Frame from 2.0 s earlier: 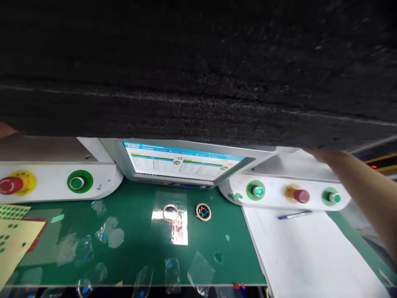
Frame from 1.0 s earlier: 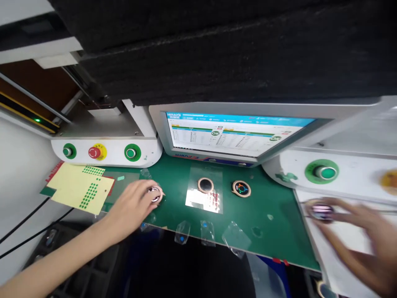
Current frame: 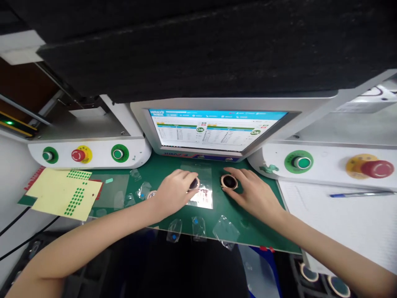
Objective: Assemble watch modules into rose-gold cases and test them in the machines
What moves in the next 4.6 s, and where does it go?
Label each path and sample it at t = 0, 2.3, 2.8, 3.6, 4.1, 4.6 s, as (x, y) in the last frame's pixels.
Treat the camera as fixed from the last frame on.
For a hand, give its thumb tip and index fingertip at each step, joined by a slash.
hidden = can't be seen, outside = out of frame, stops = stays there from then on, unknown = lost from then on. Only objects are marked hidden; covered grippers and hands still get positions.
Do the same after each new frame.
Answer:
rose-gold smartwatch: (194, 183) hidden hidden (75, 102) stops
rose-gold smartwatch: (229, 181) hidden hidden (357, 92) stops
rose-gold smartwatch: (152, 195) (152, 195) (152, 195) (156, 198) (158, 195) outside

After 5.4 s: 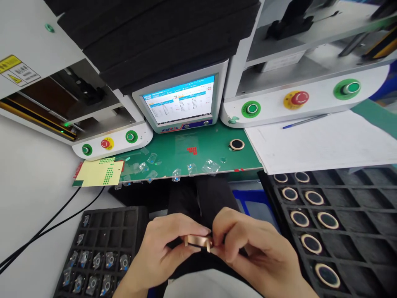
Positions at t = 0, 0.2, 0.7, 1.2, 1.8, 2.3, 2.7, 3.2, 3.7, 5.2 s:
rose-gold smartwatch: (198, 242) (197, 239) (191, 235) (146, 199) (164, 202) (177, 201) (179, 205) (182, 203) (317, 217) hidden
clear protective film with blue dot: (192, 169) (192, 169) (192, 169) (192, 169) (192, 170) (172, 206) (170, 206) (178, 203) hidden hidden
left hand: (198, 247)/(211, 233) (200, 247)/(209, 231) (191, 239)/(200, 226) (145, 197)/(145, 192) (156, 195)/(162, 197) (169, 197)/(176, 194) (166, 201)/(179, 195) (173, 199)/(179, 193) (224, 194)/(223, 187) (198, 207)/(203, 204)
right hand: (213, 246)/(226, 269) (219, 241)/(230, 262) (211, 242)/(212, 257) (198, 220)/(205, 224) (188, 172)/(187, 181) (173, 208)/(189, 232) (170, 209)/(189, 233) (175, 205)/(181, 210) (310, 208)/(311, 218) (225, 137)/(234, 127)

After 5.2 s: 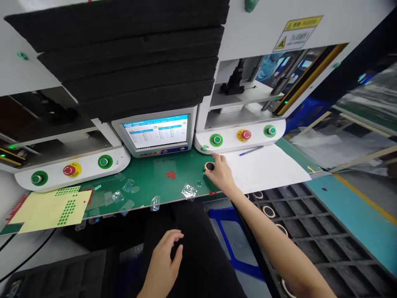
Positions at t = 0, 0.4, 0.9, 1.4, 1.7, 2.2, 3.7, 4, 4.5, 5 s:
rose-gold smartwatch: (210, 166) (176, 242) (181, 264) (184, 277) (181, 268) (175, 262) (157, 239) (161, 244) (162, 245) (246, 236)
clear protective film with blue dot: (155, 203) (155, 203) (155, 203) (155, 203) (155, 203) (155, 203) (157, 250) (158, 247) (162, 247) hidden
left hand: (181, 242)/(185, 236) (173, 238)/(184, 241) (179, 269)/(184, 255) (177, 282)/(188, 263) (175, 272)/(183, 254) (163, 264)/(173, 247) (146, 230)/(155, 233) (153, 241)/(162, 237) (152, 237)/(162, 235) (186, 225)/(183, 218)
right hand: (201, 166)/(208, 156) (178, 258)/(179, 226) (190, 261)/(187, 266) (187, 271)/(193, 280) (189, 263)/(186, 263) (185, 253)/(178, 258) (148, 251)/(163, 281) (150, 251)/(167, 280) (158, 253)/(167, 261) (243, 240)/(250, 247)

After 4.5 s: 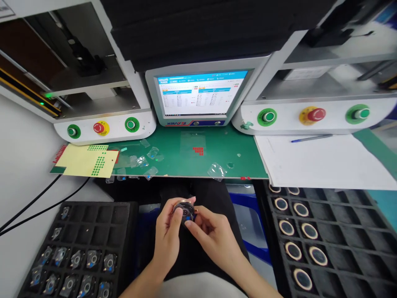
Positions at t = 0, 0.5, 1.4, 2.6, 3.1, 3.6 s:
rose-gold smartwatch: (185, 212) (274, 222) (315, 250) hidden hidden hidden
left hand: (182, 205)/(190, 204) (217, 201)/(210, 193) (213, 204)/(211, 202) (68, 234)/(62, 235) (63, 229)/(55, 232) (62, 219)/(62, 220)
right hand: (184, 219)/(192, 227) (269, 226)/(275, 234) (304, 239)/(306, 248) unknown

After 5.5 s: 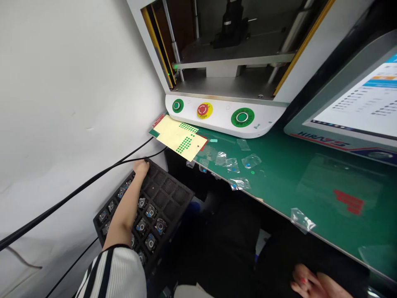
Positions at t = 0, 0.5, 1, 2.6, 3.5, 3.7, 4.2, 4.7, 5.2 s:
rose-gold smartwatch: hidden hidden hidden (142, 163) outside hidden hidden hidden hidden
clear protective film with blue dot: hidden hidden (182, 176) (280, 186) stops

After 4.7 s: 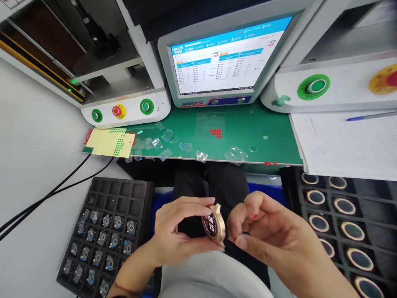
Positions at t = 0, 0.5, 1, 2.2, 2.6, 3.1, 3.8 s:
rose-gold smartwatch: (214, 224) (221, 228) (220, 231) (202, 213) (203, 212) (213, 217) (228, 229)
left hand: (229, 251)/(214, 212) (238, 262)/(227, 210) (235, 263)/(230, 212) (202, 200)/(207, 214) (207, 205)/(217, 217) (212, 215)/(224, 223) (235, 244)/(252, 231)
right hand: (233, 234)/(250, 222) (234, 230)/(255, 223) (227, 238)/(246, 217) (217, 214)/(222, 208) (214, 209)/(218, 207) (216, 212)/(222, 206) (236, 222)/(240, 226)

